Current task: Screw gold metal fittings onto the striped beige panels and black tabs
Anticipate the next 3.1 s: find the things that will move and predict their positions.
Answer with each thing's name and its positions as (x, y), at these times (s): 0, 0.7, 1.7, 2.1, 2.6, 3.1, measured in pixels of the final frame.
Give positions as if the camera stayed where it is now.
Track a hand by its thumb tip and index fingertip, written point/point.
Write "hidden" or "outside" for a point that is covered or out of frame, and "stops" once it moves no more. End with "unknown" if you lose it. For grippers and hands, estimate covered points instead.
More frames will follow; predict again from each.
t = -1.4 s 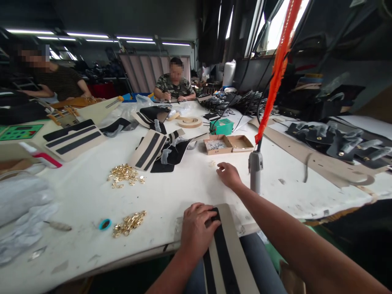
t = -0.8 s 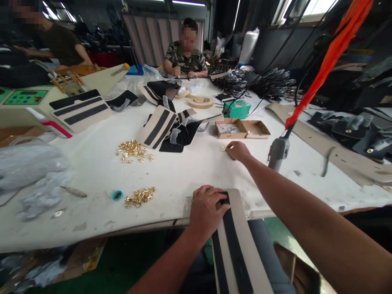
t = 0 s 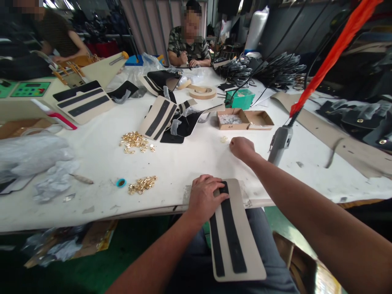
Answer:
grey hanging electric screwdriver: (279, 146) (279, 146) (279, 146) (262, 142) (275, 152) (252, 161)
right hand: (232, 146)/(231, 148) (226, 189)/(228, 193) (269, 153)/(284, 147) (249, 142)/(257, 142) (251, 155)/(255, 165) (229, 167)/(235, 178)

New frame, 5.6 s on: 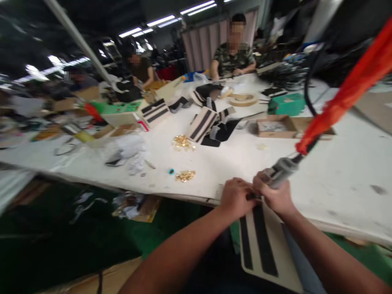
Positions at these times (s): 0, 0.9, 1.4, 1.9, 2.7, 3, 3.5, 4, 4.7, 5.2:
striped beige panel with black back: (265, 241) (271, 231) (273, 239) (228, 227) (206, 220) (202, 219) (225, 223) (235, 230) (238, 234) (238, 233)
grey hanging electric screwdriver: (279, 174) (332, 166) stops
gold metal fitting: hidden hidden hidden hidden (200, 173) (212, 179) (227, 209) (238, 215) (243, 217) (240, 215)
left hand: (267, 203)/(263, 199) (268, 202)/(265, 193) (268, 203)/(267, 196) (208, 216)/(222, 204) (196, 209)/(201, 203) (195, 210)/(201, 206) (224, 221)/(223, 210) (235, 230)/(235, 218) (238, 232)/(237, 219) (238, 235)/(238, 218)
right hand: (247, 169)/(246, 166) (315, 165)/(319, 169) (300, 256)/(279, 241) (236, 225)/(242, 227) (201, 175)/(201, 174) (211, 182)/(212, 184) (231, 215)/(228, 216) (243, 219)/(239, 218) (245, 222)/(244, 224) (243, 218)/(238, 220)

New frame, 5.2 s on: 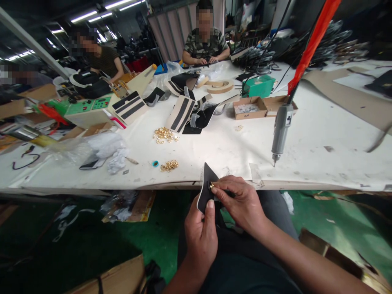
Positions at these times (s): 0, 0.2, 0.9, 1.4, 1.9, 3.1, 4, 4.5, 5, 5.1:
striped beige panel with black back: (212, 203) (212, 202) (215, 202) (215, 202) (217, 205) (217, 201) (222, 191) (239, 202) stops
gold metal fitting: (211, 186) (211, 186) (218, 186) (217, 187) (220, 189) (217, 185) hidden hidden hidden hidden
left hand: (212, 204)/(211, 191) (212, 205)/(211, 191) (210, 200)/(207, 189) (213, 203)/(211, 193) (214, 201)/(212, 191) (219, 205)/(215, 192) (225, 211)/(219, 188) (228, 176)/(216, 157) (230, 172)/(228, 164) (229, 171)/(228, 163)
right hand: (214, 189)/(210, 191) (215, 190)/(210, 191) (220, 189)/(220, 190) (219, 191)/(218, 193) (223, 191)/(224, 197) (221, 188)/(215, 188) (224, 192)/(218, 187) (233, 177)/(239, 188) (235, 174)/(240, 179) (235, 173)/(240, 177)

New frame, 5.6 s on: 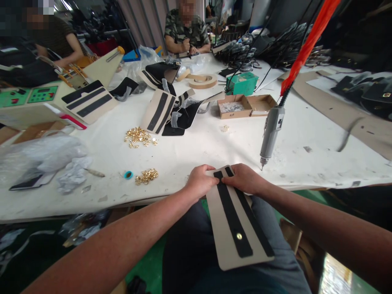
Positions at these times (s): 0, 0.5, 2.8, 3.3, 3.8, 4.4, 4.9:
striped beige panel with black back: (235, 216) (236, 215) hidden hidden (227, 197) (230, 210) (232, 196)
small gold screw: (239, 236) (239, 233) hidden hidden hidden (233, 228) (235, 229)

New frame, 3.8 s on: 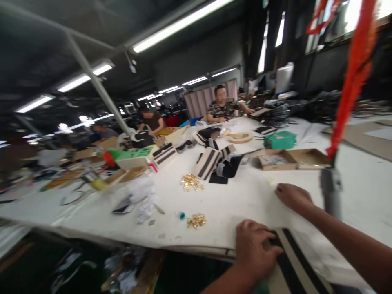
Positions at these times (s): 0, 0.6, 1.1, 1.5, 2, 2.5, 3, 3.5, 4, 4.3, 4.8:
striped beige panel with black back: (293, 265) (302, 288) (302, 267) (300, 276) outside (278, 253) (273, 245) outside outside outside outside
grey hanging electric screwdriver: (331, 194) (331, 194) (331, 194) (331, 194) (331, 194) (331, 194) (331, 194) (331, 194) (331, 194) (327, 194) (287, 200)
left hand: (286, 256)/(279, 239) (279, 245)/(279, 235) (287, 257)/(280, 241) (287, 255)/(280, 240) (284, 247)/(280, 235) (285, 257)/(277, 240) (283, 257)/(278, 238) (282, 245)/(280, 234) (283, 244)/(281, 235) stops

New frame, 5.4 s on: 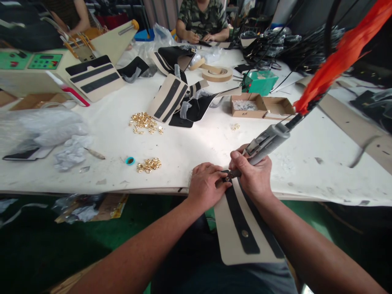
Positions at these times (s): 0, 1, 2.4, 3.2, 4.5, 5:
striped beige panel with black back: (243, 219) (244, 219) (242, 219) (233, 210) (203, 179) hidden
grey hanging electric screwdriver: (261, 147) (263, 150) (254, 150) (280, 143) (278, 149) (278, 149)
small gold screw: (245, 234) (246, 233) (244, 234) (234, 224) hidden hidden
left hand: (229, 184)/(227, 177) (229, 184)/(228, 177) (229, 184)/(228, 177) (228, 183)/(228, 177) (205, 182)/(209, 183) unknown
right hand: (231, 153)/(238, 163) (230, 160)/(237, 169) (225, 162)/(233, 167) (268, 146)/(266, 144) (215, 207)/(215, 203) unknown

